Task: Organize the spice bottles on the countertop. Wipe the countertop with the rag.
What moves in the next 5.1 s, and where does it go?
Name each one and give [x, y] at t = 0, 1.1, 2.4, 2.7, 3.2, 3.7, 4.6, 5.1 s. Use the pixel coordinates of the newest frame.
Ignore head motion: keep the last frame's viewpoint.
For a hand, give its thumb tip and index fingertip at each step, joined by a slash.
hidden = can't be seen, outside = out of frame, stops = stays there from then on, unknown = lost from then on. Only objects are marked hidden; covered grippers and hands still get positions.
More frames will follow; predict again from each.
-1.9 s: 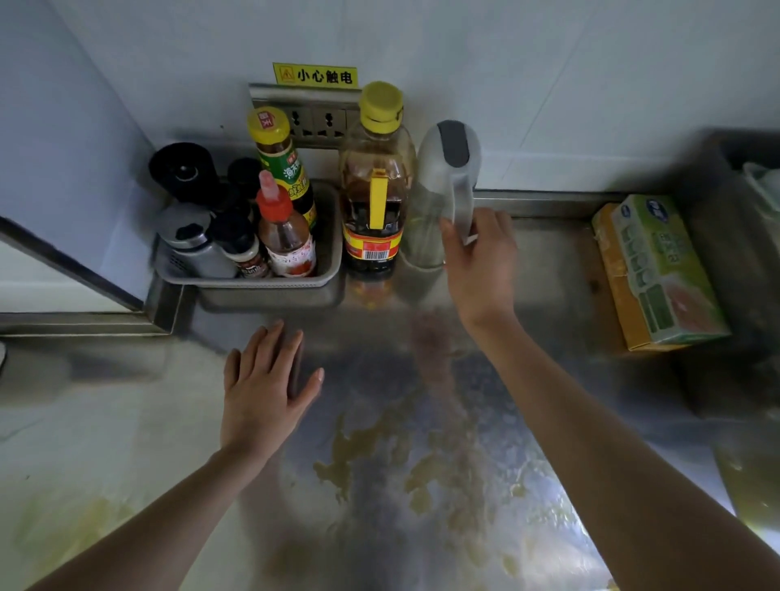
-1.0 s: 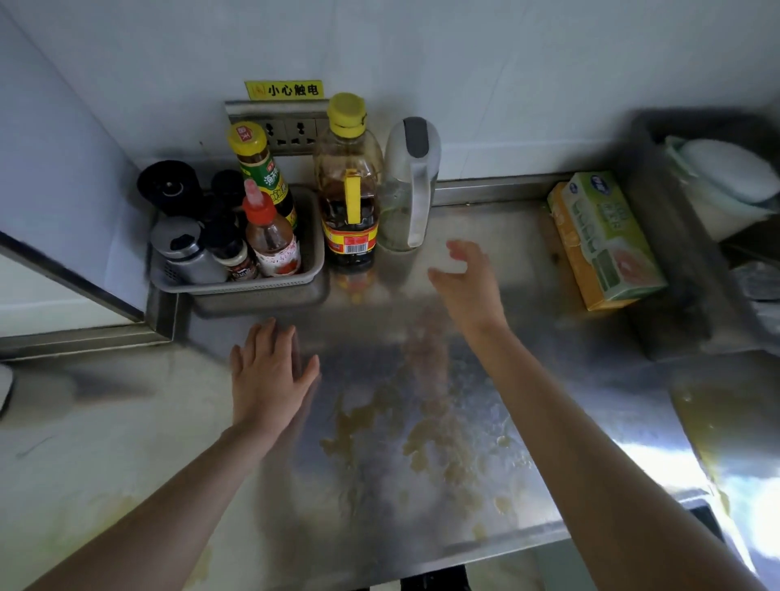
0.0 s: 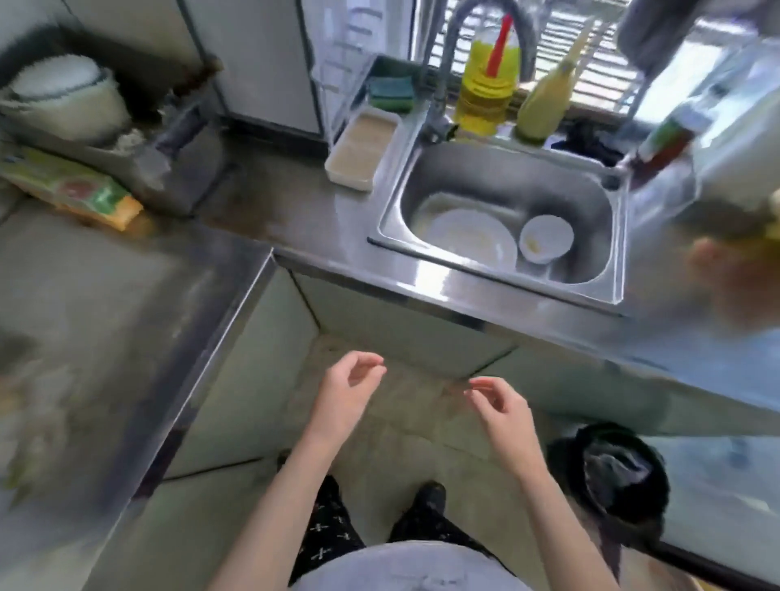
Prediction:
reddish-brown rag with black trim: [590, 144] [590, 144] [723, 194] [758, 234] outside outside [713, 300] [717, 283]
left hand: [382, 372]/[385, 366] [650, 259]/[650, 259] [668, 221]/[644, 177] [752, 217]/[718, 205] outside/[778, 244] [753, 314]/[753, 292] [658, 280]/[645, 263] [640, 278]/[630, 261]
right hand: [468, 395]/[463, 389] [680, 314]/[682, 306] [737, 182]/[724, 183] [766, 235]/[758, 231] outside [777, 327]/outside [698, 294]/[698, 269] [673, 287]/[671, 262]

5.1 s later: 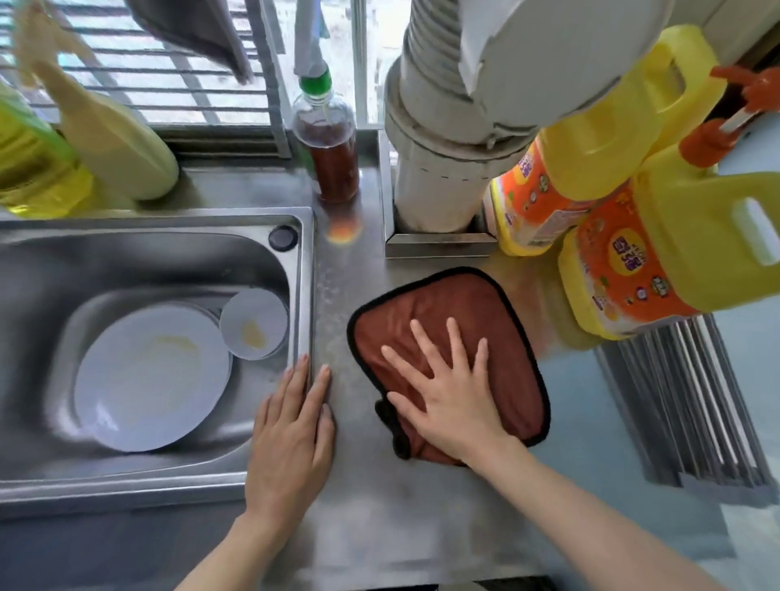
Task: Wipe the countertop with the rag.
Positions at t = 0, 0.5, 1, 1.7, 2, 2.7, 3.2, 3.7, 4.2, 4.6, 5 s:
reddish-brown rag with black trim: [448, 363] [422, 416] [474, 500] [520, 504] [406, 469] [421, 352] [420, 532] [197, 585] [22, 563] outside outside
left hand: [325, 408]/[325, 368] [323, 408]/[322, 366] [324, 408]/[323, 371] [264, 500]/[269, 445] [276, 437]/[277, 392] [274, 423]/[273, 395] outside/[188, 556] outside outside outside outside
right hand: [391, 389]/[388, 344] [366, 429]/[366, 380] [416, 488]/[424, 434] [459, 450]/[483, 407] [348, 454]/[350, 402] [382, 340]/[392, 301] [384, 491]/[411, 439] [194, 555]/[201, 486] outside outside outside

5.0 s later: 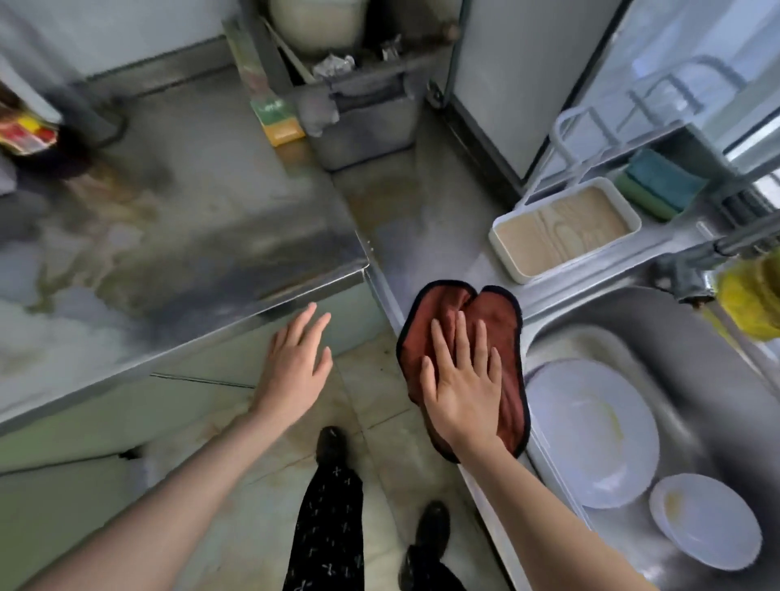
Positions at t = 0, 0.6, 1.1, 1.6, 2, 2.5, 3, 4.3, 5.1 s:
reddish-brown rag with black trim: [463, 366] [395, 235] [381, 221] [389, 214] [371, 241] [287, 251] [261, 253] [168, 203] [186, 202]
left hand: [325, 350]/[323, 319] [321, 292]/[309, 247] [322, 290]/[308, 244] [323, 291]/[307, 245] [322, 292]/[307, 247] [225, 276]/[220, 258] [291, 232]/[271, 213] [205, 178]/[191, 160] [235, 193]/[221, 166]
right hand: [430, 360]/[440, 324] [360, 231]/[363, 203] [346, 226]/[344, 198] [361, 214]/[362, 186] [342, 243]/[353, 214] [259, 248]/[259, 224] [339, 220]/[347, 195] [253, 190]/[258, 175] [289, 174]/[303, 169]

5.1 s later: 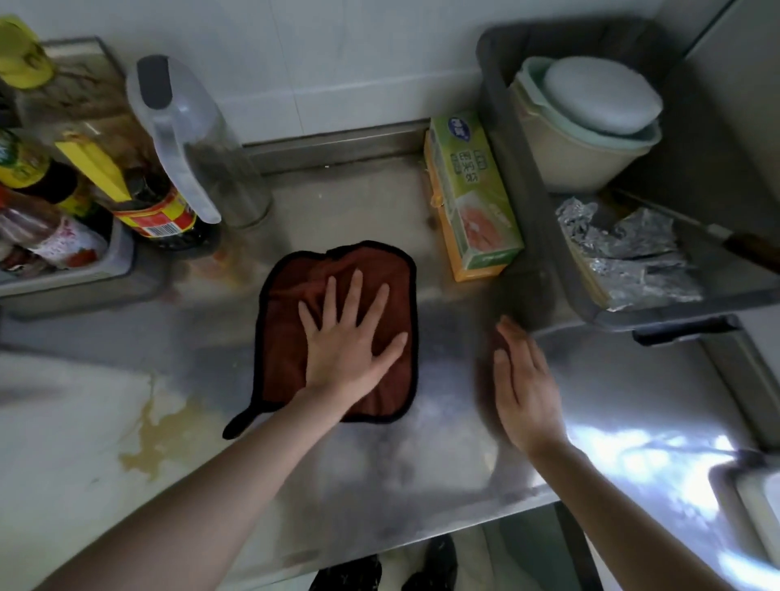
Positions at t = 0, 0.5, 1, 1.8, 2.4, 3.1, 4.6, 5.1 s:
reddish-brown rag with black trim: [338, 333] [390, 399] [329, 382] [335, 266] [328, 223] [326, 216] [341, 443] [318, 428]
left hand: [404, 337]/[385, 289] [448, 408]/[433, 354] [381, 371]/[356, 325] [390, 266]/[375, 225] [360, 207]/[338, 176] [367, 199]/[346, 166] [312, 576]/[303, 566] [180, 424]/[173, 409]
right hand: [498, 350]/[495, 324] [513, 388]/[505, 356] [426, 338]/[423, 306] [426, 333]/[423, 301] [422, 335]/[420, 300] [422, 336]/[419, 300] [471, 513]/[458, 500] [407, 364]/[416, 345]

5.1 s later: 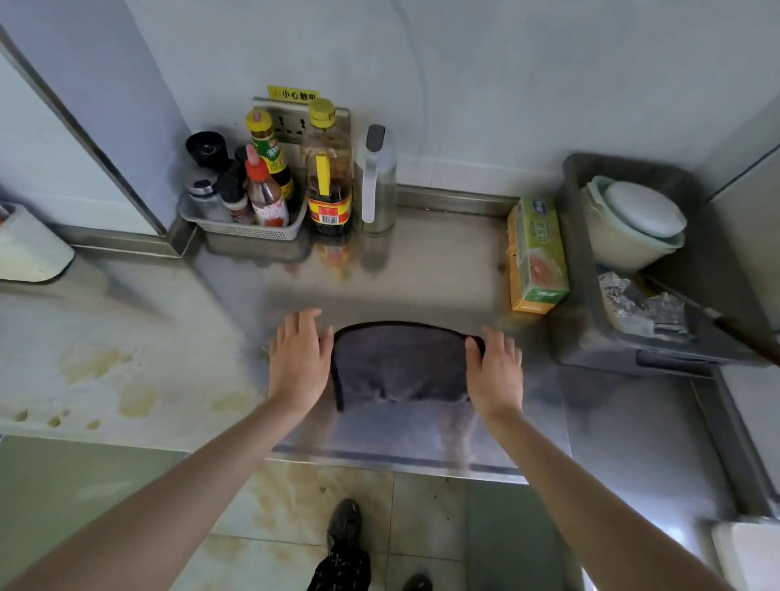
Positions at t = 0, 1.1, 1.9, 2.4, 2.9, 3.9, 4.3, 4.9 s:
reddish-brown rag with black trim: [402, 363] [387, 357] [483, 428] [506, 429] [459, 309] [439, 233] [440, 222] [441, 291]
left hand: [325, 328]/[319, 321] [300, 369]/[302, 357] [396, 398]/[394, 382] [371, 403]/[371, 377] [372, 320]/[368, 302] [375, 307]/[369, 288] [372, 310]/[369, 289] [363, 318]/[360, 303]
right hand: [473, 339]/[479, 334] [351, 369]/[366, 338] [451, 451]/[460, 414] [472, 426]/[491, 398] [428, 310]/[441, 288] [416, 237]/[421, 218] [434, 211]/[428, 209] [413, 299]/[416, 275]

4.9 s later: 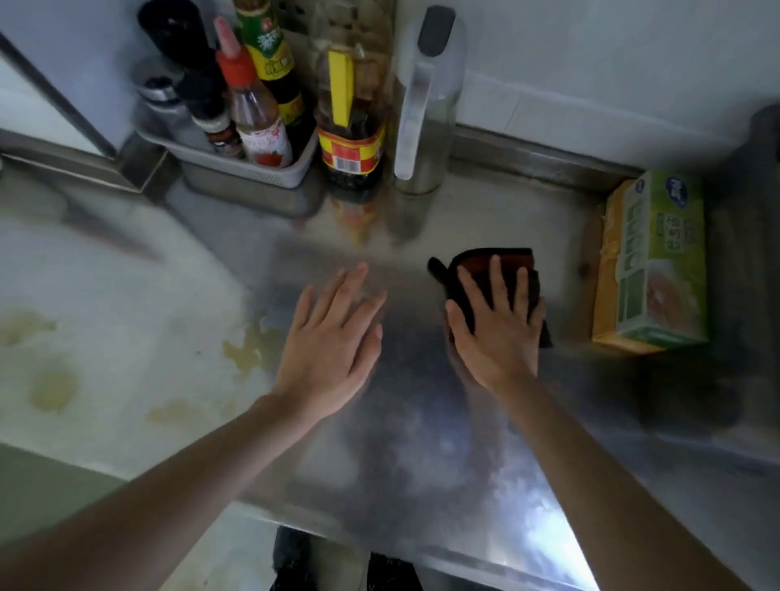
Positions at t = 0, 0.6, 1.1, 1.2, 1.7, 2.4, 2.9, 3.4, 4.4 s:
reddish-brown rag with black trim: [495, 296] [387, 412] [317, 444] [258, 424] [338, 329] [257, 289] [236, 245] [201, 218] [205, 409]
left hand: [374, 325]/[374, 298] [164, 356]/[182, 321] [163, 358]/[182, 317] [165, 358]/[182, 315] [164, 356]/[185, 314] [171, 357]/[183, 318] [171, 356]/[182, 317] [168, 351]/[182, 315] [45, 374]/[74, 343]
right hand: [452, 301]/[462, 265] [330, 400]/[371, 364] [257, 426]/[307, 391] [198, 424]/[240, 383] [290, 319]/[321, 283] [220, 312]/[224, 272] [211, 279]/[200, 248] [183, 249]/[162, 219] [149, 429]/[189, 381]

